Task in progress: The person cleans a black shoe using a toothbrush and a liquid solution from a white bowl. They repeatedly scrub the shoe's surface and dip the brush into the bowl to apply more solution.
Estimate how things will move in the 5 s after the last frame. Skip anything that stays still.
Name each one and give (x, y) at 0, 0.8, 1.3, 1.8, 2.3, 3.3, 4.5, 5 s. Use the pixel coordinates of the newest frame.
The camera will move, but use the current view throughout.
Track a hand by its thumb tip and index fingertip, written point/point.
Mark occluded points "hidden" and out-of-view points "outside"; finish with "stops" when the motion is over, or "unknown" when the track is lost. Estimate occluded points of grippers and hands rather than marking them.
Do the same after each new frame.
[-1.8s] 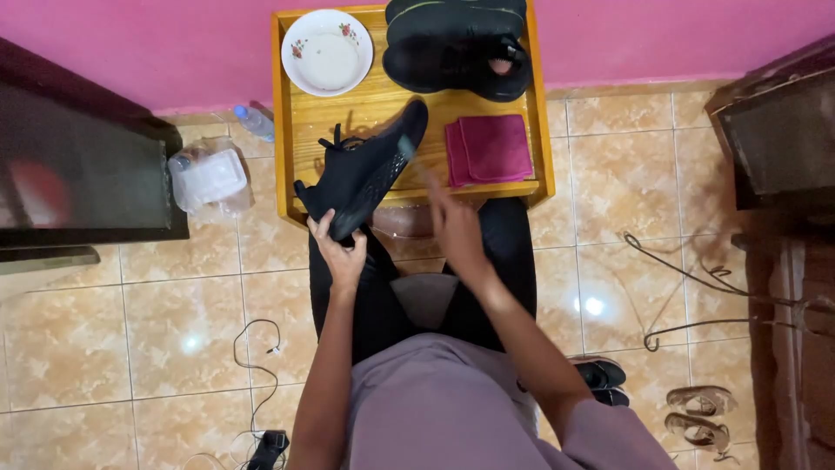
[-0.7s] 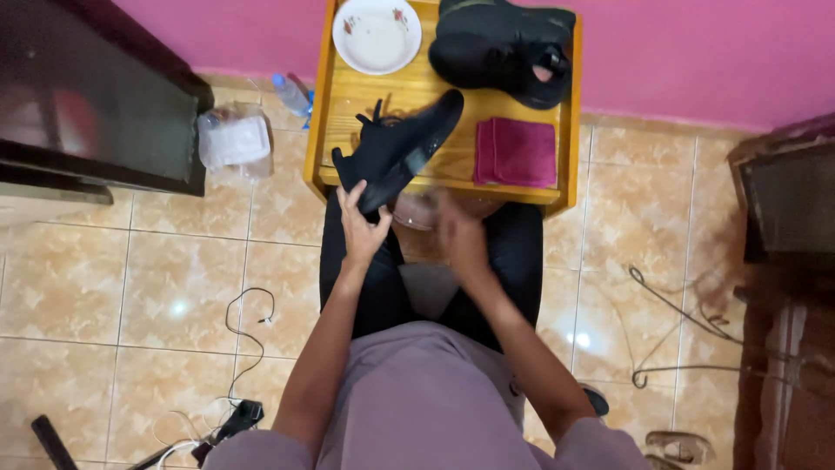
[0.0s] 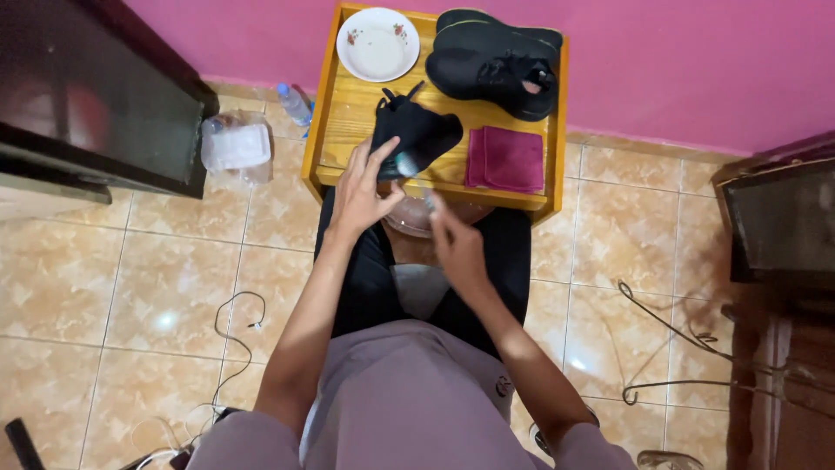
black lace-up shoe: (412, 134) (431, 130) (415, 139) (378, 165) (382, 169) (370, 156) (381, 158) (382, 159)
toothbrush with teal head: (423, 192) (467, 171) (455, 180) (444, 183) (420, 202) (445, 197) (392, 202) (413, 192)
left hand: (394, 185)/(397, 140) (422, 174)/(429, 108) (400, 184)/(402, 126) (358, 214)/(346, 169) (356, 222)/(344, 183) (353, 205)/(329, 175) (366, 210)/(342, 181) (365, 214)/(343, 185)
right hand: (433, 220)/(432, 195) (472, 209)/(477, 180) (457, 208)/(458, 188) (446, 210)/(447, 196) (430, 227)/(426, 204) (452, 217)/(450, 204) (401, 225)/(400, 225) (423, 215)/(415, 194)

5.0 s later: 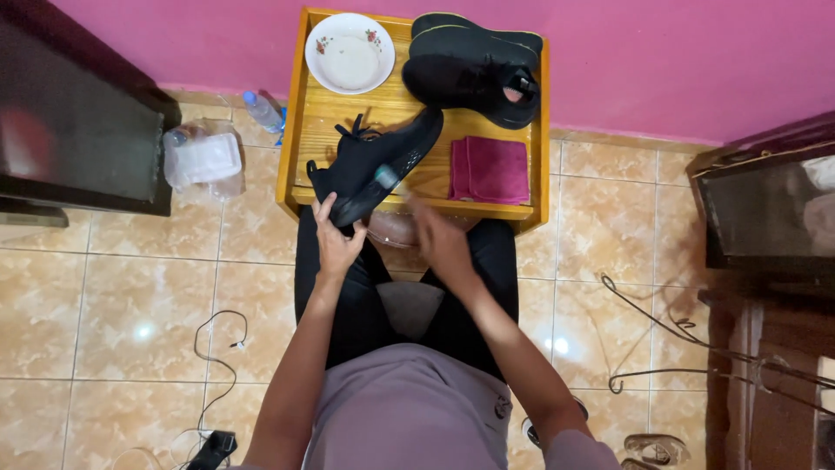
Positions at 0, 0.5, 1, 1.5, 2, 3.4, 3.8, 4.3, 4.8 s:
toothbrush with teal head: (406, 198) (444, 170) (393, 216) (414, 198) (396, 212) (405, 209) (416, 192) (387, 220) (403, 205)
right hand: (418, 221)/(408, 200) (449, 199)/(446, 173) (404, 240)/(396, 216) (421, 225)/(417, 199) (406, 237)/(401, 210) (405, 233)/(400, 221) (420, 222)/(417, 189) (400, 243)/(398, 226) (404, 231)/(402, 220)

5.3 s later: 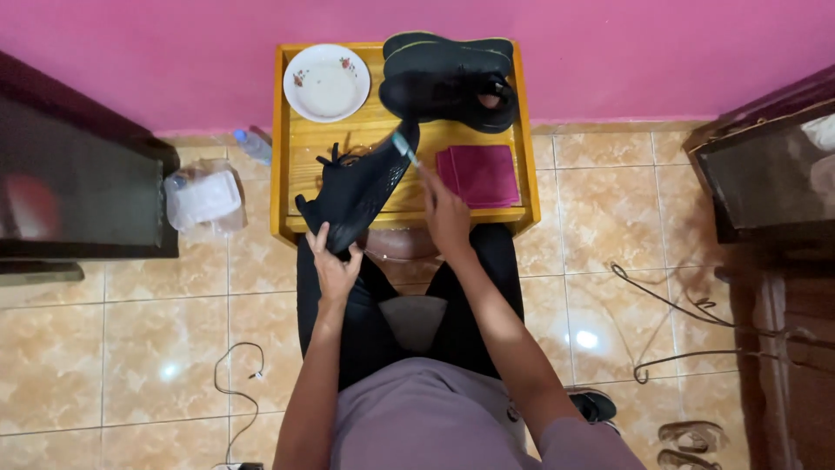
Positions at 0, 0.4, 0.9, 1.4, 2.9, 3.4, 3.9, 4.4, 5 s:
toothbrush with teal head: (416, 163) (417, 192) (402, 208) (406, 198) (393, 207) (382, 226) (399, 203) (403, 200) (426, 131)
right hand: (427, 191)/(420, 168) (429, 216)/(422, 193) (415, 236)/(406, 215) (416, 224)/(410, 203) (403, 231)/(397, 217) (399, 246)/(387, 225) (406, 224)/(401, 211) (407, 223)/(405, 209) (433, 153)/(425, 136)

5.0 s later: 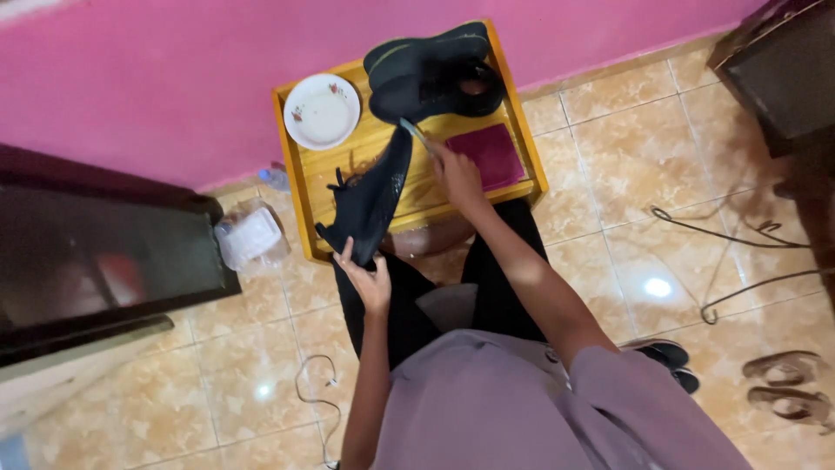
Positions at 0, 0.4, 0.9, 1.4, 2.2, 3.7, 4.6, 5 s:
toothbrush with teal head: (423, 140) (424, 167) (399, 243) (422, 211) (420, 212) (413, 219) (416, 213) (403, 235)
right hand: (434, 160)/(423, 145) (438, 190)/(428, 168) (413, 261)/(402, 246) (434, 230)/(427, 216) (431, 232)/(423, 213) (425, 238)/(416, 215) (433, 237)/(425, 224) (420, 258)/(406, 241)

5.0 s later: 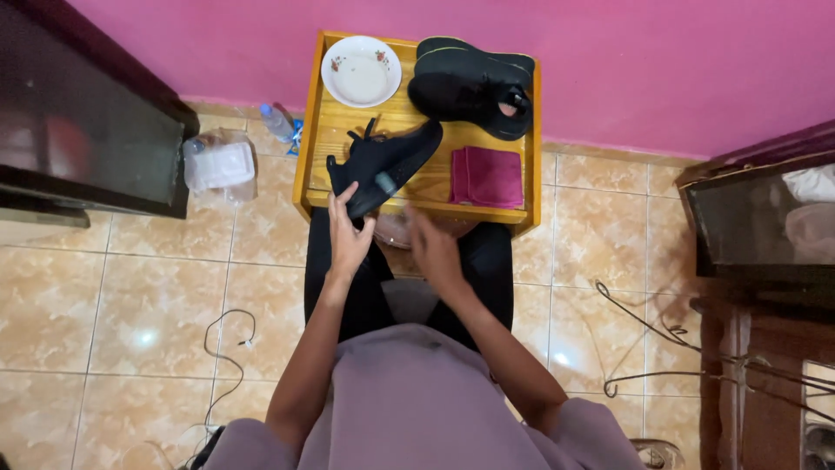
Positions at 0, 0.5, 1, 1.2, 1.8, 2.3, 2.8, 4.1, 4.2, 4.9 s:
black lace-up shoe: (382, 163) (379, 163) (377, 164) (378, 163) (383, 165) (386, 165) (385, 163) (344, 179) (344, 179) (361, 178)
toothbrush with teal head: (403, 204) (414, 189) (432, 176) (441, 150) (407, 200) (432, 179) (391, 220) (391, 78) stops
left hand: (368, 216)/(355, 183) (365, 216)/(352, 185) (368, 218)/(354, 187) (367, 219)/(355, 188) (370, 219)/(359, 186) (368, 219)/(360, 185) (371, 217)/(358, 184) (342, 232)/(317, 206) (341, 231)/(315, 206) (345, 214)/(311, 206)
right hand: (412, 230)/(403, 210) (418, 213)/(416, 202) (436, 198)/(434, 199) (446, 172)/(443, 158) (416, 225)/(410, 205) (442, 203)/(435, 183) (404, 240)/(395, 216) (403, 89)/(404, 87) stops

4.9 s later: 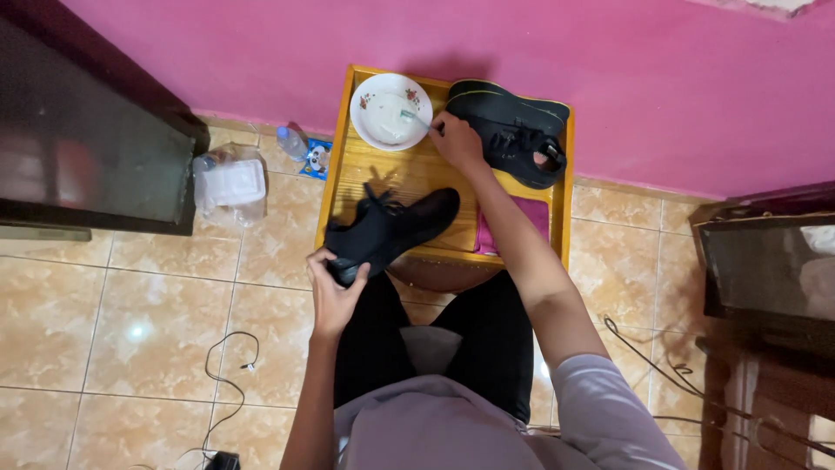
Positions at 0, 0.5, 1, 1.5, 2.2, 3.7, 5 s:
black lace-up shoe: (388, 231) (404, 230) (389, 234) (380, 224) (384, 239) (390, 218) (392, 193)
left hand: (369, 269)/(334, 259) (363, 256)/(370, 241) (352, 273)/(346, 263) (377, 270)/(352, 244) (393, 257)/(362, 255) (367, 276)/(370, 243) (361, 227)/(344, 206)
right hand: (431, 132)/(432, 129) (430, 135)/(431, 129) (419, 133)/(421, 124) (417, 138)/(420, 131) (420, 143)/(419, 139) (418, 134)/(416, 129) (431, 134)/(431, 129)

